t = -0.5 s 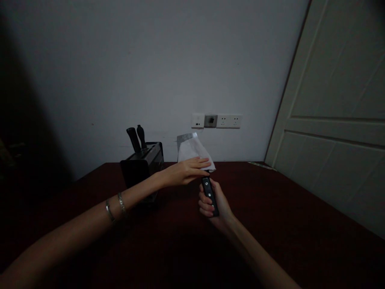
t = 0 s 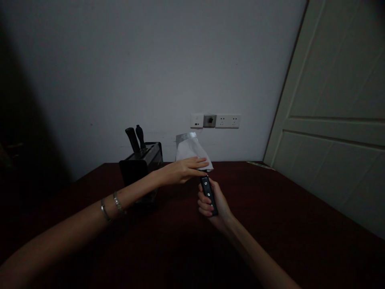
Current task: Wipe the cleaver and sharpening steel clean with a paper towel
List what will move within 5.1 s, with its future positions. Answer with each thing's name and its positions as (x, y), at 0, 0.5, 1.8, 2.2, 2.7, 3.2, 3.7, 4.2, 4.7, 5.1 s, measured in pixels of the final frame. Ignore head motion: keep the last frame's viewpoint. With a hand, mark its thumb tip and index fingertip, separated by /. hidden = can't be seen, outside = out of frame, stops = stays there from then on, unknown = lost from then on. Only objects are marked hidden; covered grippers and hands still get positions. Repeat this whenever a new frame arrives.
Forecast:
white paper towel with black backing: (192, 155) (192, 155) (188, 156) (189, 156) (173, 159) (173, 159) (177, 163) (179, 164) (192, 177) (192, 176)
left hand: (191, 175)/(207, 176) (190, 177)/(207, 177) (186, 177)/(204, 177) (188, 166)/(203, 164) (167, 150)/(168, 147) (170, 154)/(170, 151) (175, 156)/(183, 150) (183, 163)/(184, 150) (195, 175)/(199, 169) (199, 180)/(197, 174)

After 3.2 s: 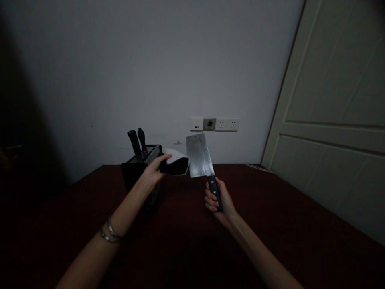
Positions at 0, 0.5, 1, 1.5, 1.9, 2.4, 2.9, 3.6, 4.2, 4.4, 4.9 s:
cleaver with black handle: (202, 161) (200, 162) (196, 162) (194, 159) (198, 162) (196, 159) (201, 158) (197, 155) (196, 154) (199, 154) (195, 153)
white paper towel with black backing: (175, 161) (180, 165) (182, 166) (195, 179) (194, 178) (192, 169) (196, 162) (202, 165) stops
left hand: (171, 156)/(171, 154) (177, 159)/(186, 153) (186, 166)/(186, 153) (197, 177)/(200, 171) (201, 182)/(199, 176) (192, 175)/(202, 175) (194, 177)/(210, 178) (203, 181)/(212, 179) (194, 177)/(211, 180) (193, 177)/(208, 180) (191, 177)/(211, 180)
right hand: (215, 177)/(210, 187) (213, 179)/(208, 189) (209, 181)/(205, 192) (208, 182)/(203, 193) (210, 180)/(205, 192) stops

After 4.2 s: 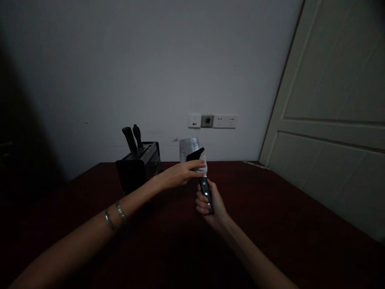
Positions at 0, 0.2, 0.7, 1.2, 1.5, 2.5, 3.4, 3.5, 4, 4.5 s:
cleaver with black handle: (192, 151) (195, 151) (190, 150) (190, 150) (192, 148) (210, 156) (202, 158) (205, 161) (200, 164) (197, 164)
white paper towel with black backing: (199, 161) (196, 160) (199, 160) (199, 160) (200, 159) hidden (194, 198) stops
right hand: (206, 179)/(201, 189) (207, 179)/(202, 187) (206, 178)/(201, 188) (206, 178)/(200, 189) (207, 178)/(201, 187) (219, 171)/(215, 178) (211, 172)/(205, 179) (213, 173)/(206, 179) (208, 175)/(203, 182) (206, 176)/(200, 185)

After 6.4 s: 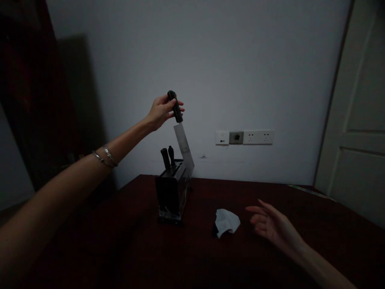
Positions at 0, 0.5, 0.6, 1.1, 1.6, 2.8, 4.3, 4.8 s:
cleaver with black handle: (182, 140) (168, 140) (168, 141) (169, 143) (171, 144) (172, 148) (176, 155) (176, 156)
left hand: (177, 99)/(179, 98) (166, 104)/(167, 103) (166, 106)/(167, 105) (168, 110)/(169, 109) (170, 112)/(171, 111) (172, 117)/(173, 115) (175, 146)/(179, 137) (175, 153)/(180, 144)
right hand: (255, 202)/(247, 209) (250, 219)/(244, 225) stops

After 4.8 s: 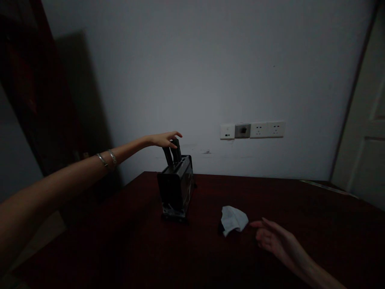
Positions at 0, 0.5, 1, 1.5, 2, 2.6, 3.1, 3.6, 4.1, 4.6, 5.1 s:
sharpening steel with black handle: hidden hidden hidden (173, 153) (173, 153) (174, 154) (174, 151) (173, 142) (169, 132) (165, 119) (164, 98)
left hand: (177, 148)/(182, 138) (177, 152)/(183, 142) (176, 152)/(183, 143) (172, 137)/(175, 135) (171, 151)/(178, 150) (171, 152)/(175, 152) (171, 145)/(176, 144) (170, 131)/(176, 131) (165, 117)/(171, 118) (162, 100)/(166, 99) (160, 73)/(162, 72)

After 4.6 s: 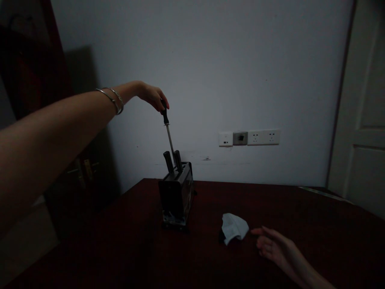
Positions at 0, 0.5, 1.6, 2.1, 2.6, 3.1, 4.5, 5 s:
white paper towel with black backing: (233, 228) (233, 228) (233, 228) (233, 228) (233, 228) (233, 228) (233, 228) (245, 230)
sharpening steel with black handle: (167, 128) (167, 109) (218, 135) (237, 173) (231, 181) (237, 186) (256, 201) (256, 207)
left hand: (165, 111)/(168, 110) (163, 87)/(165, 85) (204, 121)/(205, 115) (212, 168)/(212, 161) (214, 182)/(216, 177) (224, 196)/(230, 190) (257, 265)/(265, 242) (246, 238)/(250, 236)
right hand: (261, 228)/(254, 233) (261, 228)/(254, 233) (260, 228)/(253, 234) (258, 230)/(252, 235) (241, 194)/(222, 196) (243, 183)/(229, 187) (255, 202)/(253, 211) (257, 209)/(254, 218)

